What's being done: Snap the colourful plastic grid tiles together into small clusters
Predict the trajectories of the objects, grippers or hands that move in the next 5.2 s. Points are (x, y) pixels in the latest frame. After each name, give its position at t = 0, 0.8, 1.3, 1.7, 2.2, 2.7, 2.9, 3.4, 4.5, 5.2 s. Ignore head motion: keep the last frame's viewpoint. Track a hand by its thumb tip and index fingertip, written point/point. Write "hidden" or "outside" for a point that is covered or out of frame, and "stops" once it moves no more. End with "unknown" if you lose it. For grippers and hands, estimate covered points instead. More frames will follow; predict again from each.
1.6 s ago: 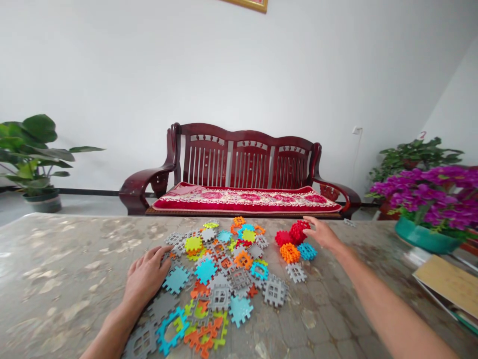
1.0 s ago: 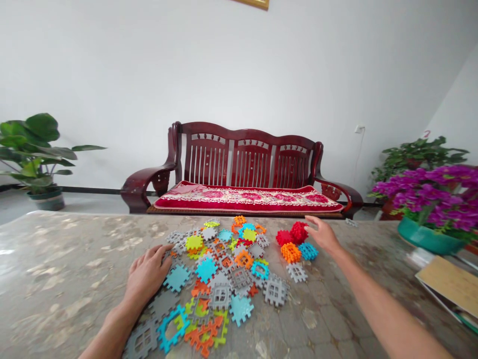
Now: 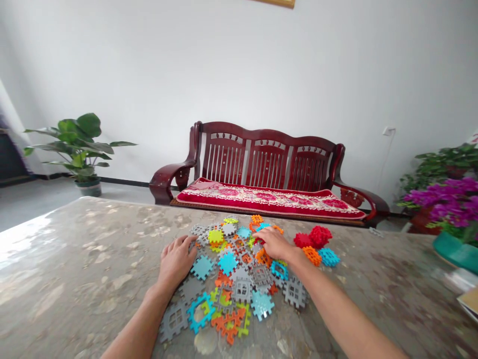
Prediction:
bright blue solid tile: (228, 262) (228, 262) (228, 262) (222, 266) (226, 258) (229, 252) stops
gray window tile: (242, 289) (242, 289) (241, 291) (225, 301) (225, 291) stops
left hand: (192, 247)/(197, 239) (193, 247)/(197, 239) (193, 248)/(197, 239) (193, 248)/(197, 239) (193, 248)/(197, 239) (193, 248)/(197, 239) (193, 248)/(197, 239) (193, 248)/(197, 239) (192, 247)/(193, 254) (218, 249)/(224, 236)
right hand: (267, 245)/(252, 239) (239, 268)/(228, 259) (257, 264)/(243, 271) (232, 283)/(220, 278) (227, 282)/(219, 278) (265, 305)/(252, 262) (260, 281)/(251, 257) (264, 257)/(255, 249) (265, 267)/(257, 255) (266, 267)/(257, 254)

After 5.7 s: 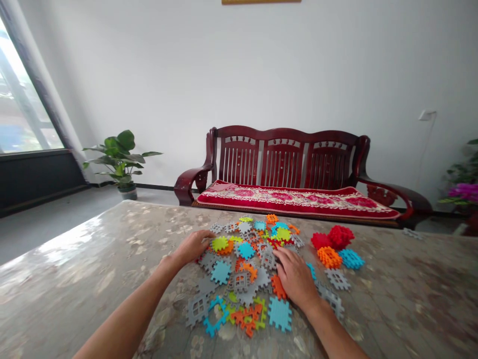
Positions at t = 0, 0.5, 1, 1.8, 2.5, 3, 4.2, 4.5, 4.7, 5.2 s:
red grid tile: hidden (196, 255) (202, 250) (258, 253) (263, 258) (266, 257) (351, 229) (344, 233) stops
left hand: (207, 242)/(216, 239) (201, 242)/(208, 232) (196, 261)/(208, 249) (254, 244)/(251, 236) (206, 243)/(206, 238) (209, 247)/(211, 242) stops
right hand: (282, 265)/(272, 253) (282, 265)/(273, 253) (282, 265)/(273, 253) (283, 266)/(272, 252) (270, 263)/(263, 245) (271, 262)/(265, 247) (353, 231)/(360, 221) (354, 234)/(360, 224) (343, 240)/(339, 232) (301, 292)/(302, 268)

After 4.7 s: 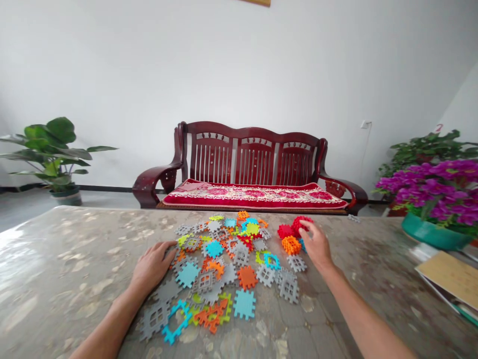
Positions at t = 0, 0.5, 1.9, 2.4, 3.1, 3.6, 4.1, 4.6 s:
blue arch frame tile: (177, 321) (177, 321) (177, 321) (177, 321) (182, 330) (182, 328) (184, 335) (184, 335)
light blue solid tile: (244, 303) (244, 303) (244, 303) (244, 307) hidden hidden (258, 313) (258, 313)
light blue solid tile: (187, 274) (187, 274) (187, 274) (194, 274) (201, 278) (205, 274) (219, 286) (219, 286)
gray window tile: (155, 318) (155, 318) (155, 318) (155, 318) (159, 339) (159, 342) (161, 344) (163, 347)
orange solid tile: (247, 277) (247, 277) (247, 277) (247, 277) (264, 282) stops
orange triangle frame tile: (211, 314) (211, 314) (211, 314) (211, 314) (212, 318) (223, 315) (237, 314) (237, 314)
gray window tile: (205, 281) (205, 281) (205, 281) (205, 281) (216, 281) (219, 283) hidden hidden
left hand: (174, 249)/(176, 245) (175, 249)/(177, 243) (178, 255)/(180, 245) (192, 259)/(193, 245) (205, 315)/(214, 257) (210, 283)/(216, 259) (225, 254)/(232, 246) (233, 241)/(235, 230)
right hand: (301, 229)/(299, 222) (266, 280)/(268, 259) (257, 251)/(256, 248) (236, 285)/(238, 260) (218, 328)/(226, 267) (231, 302)/(224, 272) (233, 267)/(231, 264) (257, 249)/(256, 233)

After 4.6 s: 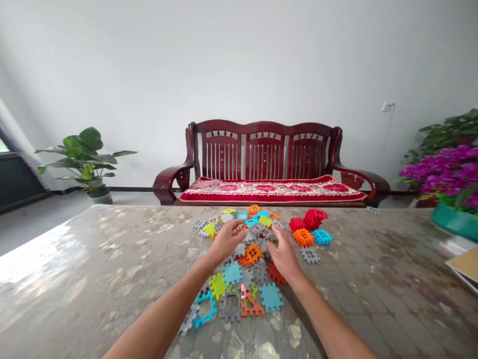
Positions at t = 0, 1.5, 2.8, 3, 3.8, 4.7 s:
blue arch frame tile: (205, 309) (205, 309) (211, 304) (221, 301) (241, 293) (242, 293)
light blue solid tile: (232, 273) (238, 263) (238, 246) stops
gray window tile: (189, 319) (189, 319) (189, 326) (199, 323) hidden hidden
orange triangle frame tile: (251, 301) (251, 272) (254, 250) (254, 250) (254, 250) hidden
gray solid tile: hidden hidden (217, 280) (227, 278) (242, 268) (244, 271)
left hand: (245, 232)/(246, 223) (237, 281)/(244, 255) (202, 324)/(222, 275) (212, 315)/(229, 275) (233, 273)/(238, 262) (241, 320)/(245, 266)
right hand: (269, 241)/(267, 226) (254, 276)/(248, 249) (279, 300)/(266, 260) (277, 293)/(267, 262) (283, 257)/(277, 252) (273, 311)/(272, 272)

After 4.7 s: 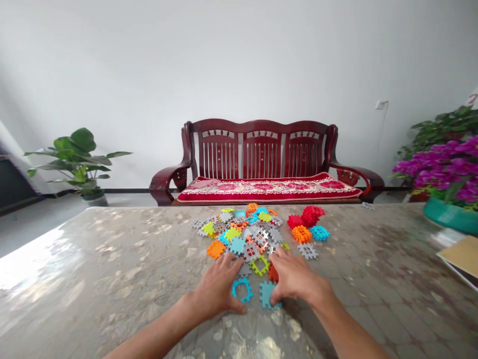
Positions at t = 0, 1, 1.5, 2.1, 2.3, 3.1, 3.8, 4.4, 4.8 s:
blue arch frame tile: (242, 290) (248, 294) (249, 297) (253, 303) (255, 306) (253, 317) (252, 312) (249, 310) (248, 301)
orange solid tile: (273, 272) (269, 301) (270, 313) (266, 257) (258, 256) (253, 263) (280, 247) stops
gray solid tile: (244, 269) (248, 270) (251, 269) (249, 287) (252, 291) (254, 296) (259, 304) (256, 304) (254, 294)
left hand: (242, 317)/(245, 264) (249, 287)/(243, 263) (245, 275)/(241, 263) (245, 302)/(247, 282) (248, 309)/(249, 283) (247, 315)/(257, 285) (244, 323)/(257, 302) (240, 320)/(253, 298) (237, 314)/(250, 291)
right hand: (273, 307)/(271, 269) (269, 306)/(260, 282) (271, 320)/(265, 291) (267, 262)/(267, 251) (259, 256)/(258, 248) (254, 270)/(257, 256) (279, 246)/(284, 247) (277, 250)/(284, 249) (276, 252)/(282, 249)

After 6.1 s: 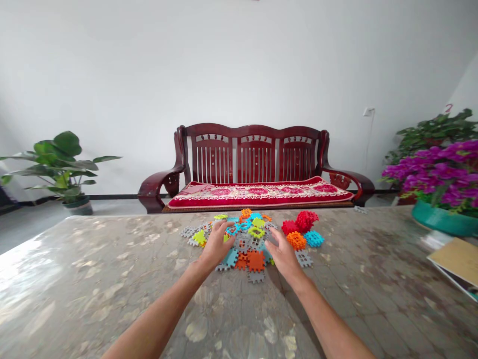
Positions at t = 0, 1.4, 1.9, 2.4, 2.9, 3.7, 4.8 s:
light blue solid tile: hidden (266, 253) (271, 244) (268, 245) (264, 243) (245, 233) (245, 233)
orange solid tile: (255, 261) (263, 275) (258, 253) (243, 229) stops
left hand: (235, 236)/(239, 229) (259, 284)/(259, 266) (252, 264)/(254, 242) (197, 239)/(187, 233) (198, 238)/(191, 231) (200, 239)/(198, 233) (199, 238)/(197, 233)
right hand: (265, 241)/(266, 228) (271, 255)/(271, 255) (275, 247)/(275, 248) (274, 245)/(274, 243) (275, 245)/(274, 242) (270, 233)/(270, 227) (264, 233)/(263, 227)

